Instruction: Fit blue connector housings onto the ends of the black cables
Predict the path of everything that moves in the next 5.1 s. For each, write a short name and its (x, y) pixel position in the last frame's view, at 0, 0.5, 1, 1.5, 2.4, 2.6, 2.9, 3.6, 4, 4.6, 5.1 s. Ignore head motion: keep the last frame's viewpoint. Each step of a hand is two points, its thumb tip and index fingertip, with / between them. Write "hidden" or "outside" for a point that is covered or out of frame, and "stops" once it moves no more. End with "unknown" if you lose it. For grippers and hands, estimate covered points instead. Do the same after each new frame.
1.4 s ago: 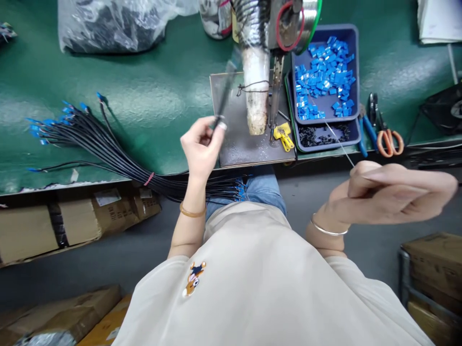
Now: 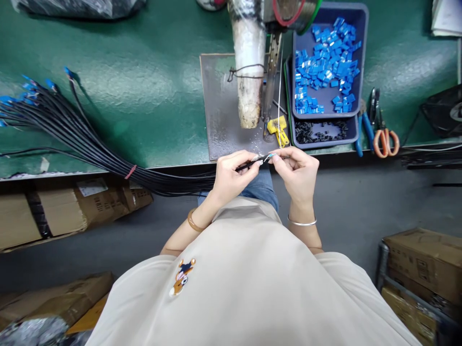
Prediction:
black cable: (248, 165) (248, 164) (250, 202) (241, 158) (247, 158) (247, 160) (247, 162) (248, 167) (246, 164) (242, 160) (244, 160)
thin solder wire: (279, 119) (277, 139) (316, 85) (311, 82) (274, 127) (274, 127) (281, 124) (284, 129) (282, 127) (274, 140) (274, 133)
small black plastic clip: hidden hidden hidden hidden (268, 155) (268, 156) (268, 158) (264, 164) stops
left hand: (260, 164)/(261, 165) (258, 163)/(252, 166) (261, 214)/(258, 220) (262, 157)/(255, 159) (266, 155)/(263, 159) (268, 157)/(264, 159) (267, 162)/(261, 161) (264, 172)/(260, 166) (260, 169)/(258, 158) (264, 161)/(260, 164) (264, 162)/(257, 165)
right hand: (273, 156)/(270, 155) (264, 163)/(258, 162) (334, 132)/(329, 137) (320, 130)/(323, 130) (270, 153)/(274, 150) (270, 154)/(274, 151) (271, 161)/(271, 158) (269, 169)/(264, 168) (270, 164)/(270, 163) (275, 155)/(275, 158) (267, 162)/(263, 161)

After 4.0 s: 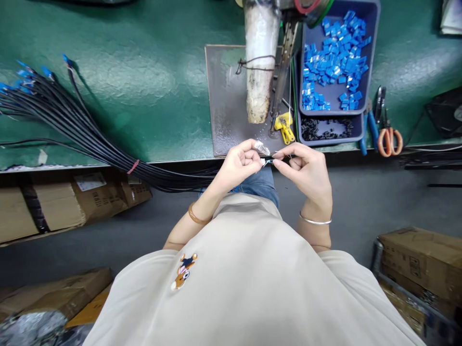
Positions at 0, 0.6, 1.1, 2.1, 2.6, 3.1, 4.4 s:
thin solder wire: (290, 123) (281, 136) (282, 129) (285, 141) (301, 151) (323, 73) (326, 62)
left hand: (266, 165)/(264, 154) (271, 157)/(266, 160) (270, 158)/(263, 161) (271, 156)/(267, 160) (272, 164)/(266, 165) stops
right hand: (275, 160)/(276, 159) (282, 151)/(281, 154) (273, 158)/(269, 157) (294, 153)/(289, 154) (302, 164)/(311, 168) (341, 87)/(346, 95) (379, 49)/(387, 51)

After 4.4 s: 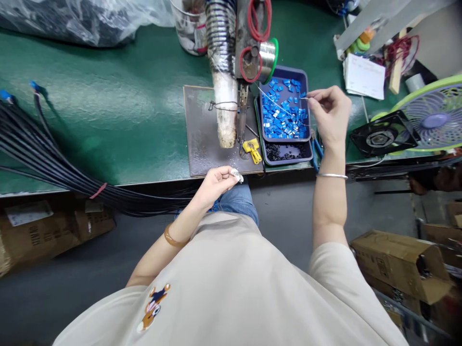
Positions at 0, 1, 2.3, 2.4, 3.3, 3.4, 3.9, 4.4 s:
black cable: (227, 177) (223, 169) (229, 175) (229, 175) (227, 166) (227, 165) stops
blue connector housing: hidden hidden (243, 166) (243, 165) (244, 160) (244, 159) (245, 155) (245, 154)
thin solder wire: (278, 106) (275, 118) (250, 141) (249, 142) (252, 143) (252, 141) stops
left hand: (243, 179)/(238, 180) (238, 169)/(232, 172) (246, 173)/(240, 175) (246, 174)/(239, 176) (243, 166)/(240, 169) (243, 164)/(239, 169) (240, 162)/(240, 165) (240, 160)/(240, 162)
right hand: (309, 101)/(314, 103) (291, 130)/(291, 130) (245, 172)/(246, 172) (244, 172)/(246, 173) (251, 168)/(251, 170) stops

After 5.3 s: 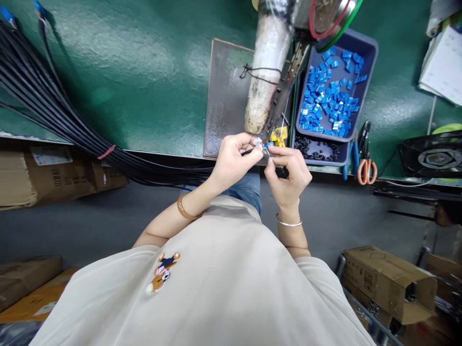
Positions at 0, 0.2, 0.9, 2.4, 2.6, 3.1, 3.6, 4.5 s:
black cable: (248, 150) (248, 151) (246, 153) (247, 146) (246, 146) (248, 152) (247, 151) (248, 161)
blue connector housing: (269, 146) (268, 148) (267, 151) (269, 145) (268, 146) (269, 147) (268, 148) (271, 161)
left hand: (259, 151)/(257, 155) (260, 151)/(259, 153) (262, 155)/(257, 161) (261, 151)/(255, 156) (261, 152)/(253, 156) (260, 153)/(257, 155) (258, 153)/(253, 156) (261, 164)/(259, 158)
right hand: (270, 161)/(269, 166) (269, 160)/(268, 165) (270, 162)/(271, 166) (271, 159)/(271, 164) (269, 161)/(268, 167) (270, 159)/(268, 163) (269, 160)/(267, 165) (287, 160)/(288, 163)

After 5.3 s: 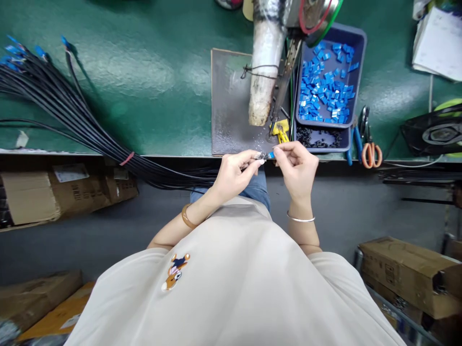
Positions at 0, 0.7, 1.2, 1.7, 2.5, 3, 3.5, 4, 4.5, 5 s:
black cable: (248, 164) (249, 162) (251, 161) (250, 159) (249, 148) (252, 142) stops
blue connector housing: (271, 156) (272, 153) (270, 154) (271, 150) (271, 144) (273, 136) (272, 137) (273, 138) (272, 139) (273, 134)
left hand: (262, 162)/(262, 168) (266, 160)/(262, 164) (266, 162)/(263, 166) (265, 160)/(266, 160) (267, 148)/(263, 152) (271, 141)/(266, 146) stops
right hand: (275, 149)/(274, 152) (269, 161)/(269, 164) (270, 157)/(268, 156) (268, 159)/(269, 162) (274, 154)/(273, 157) (275, 148)/(276, 151) (276, 149)/(277, 154) (275, 146)/(274, 150) (274, 150)/(274, 153) (274, 146)/(272, 147)

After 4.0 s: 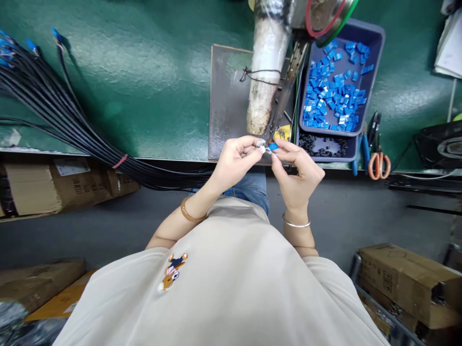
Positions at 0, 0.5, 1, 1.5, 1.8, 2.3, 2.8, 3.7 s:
black cable: (250, 151) (249, 151) (249, 151) (250, 159) (249, 167) (248, 161) (249, 155) (251, 151)
blue connector housing: (273, 147) (271, 148) (273, 143) (272, 150) (269, 160) (271, 158) (270, 150) (273, 147)
left hand: (267, 150)/(265, 155) (269, 151)/(263, 157) (268, 148)/(263, 155) (270, 157)/(261, 158) (269, 167)/(264, 167) (267, 161)/(261, 165) (271, 153)/(262, 158) (273, 150)/(264, 153)
right hand: (274, 156)/(272, 160) (273, 160)/(272, 163) (274, 156)/(271, 157) (278, 160)/(278, 162) (273, 165)/(273, 163) (311, 169)/(320, 155) (273, 160)/(271, 163) (273, 156)/(272, 159)

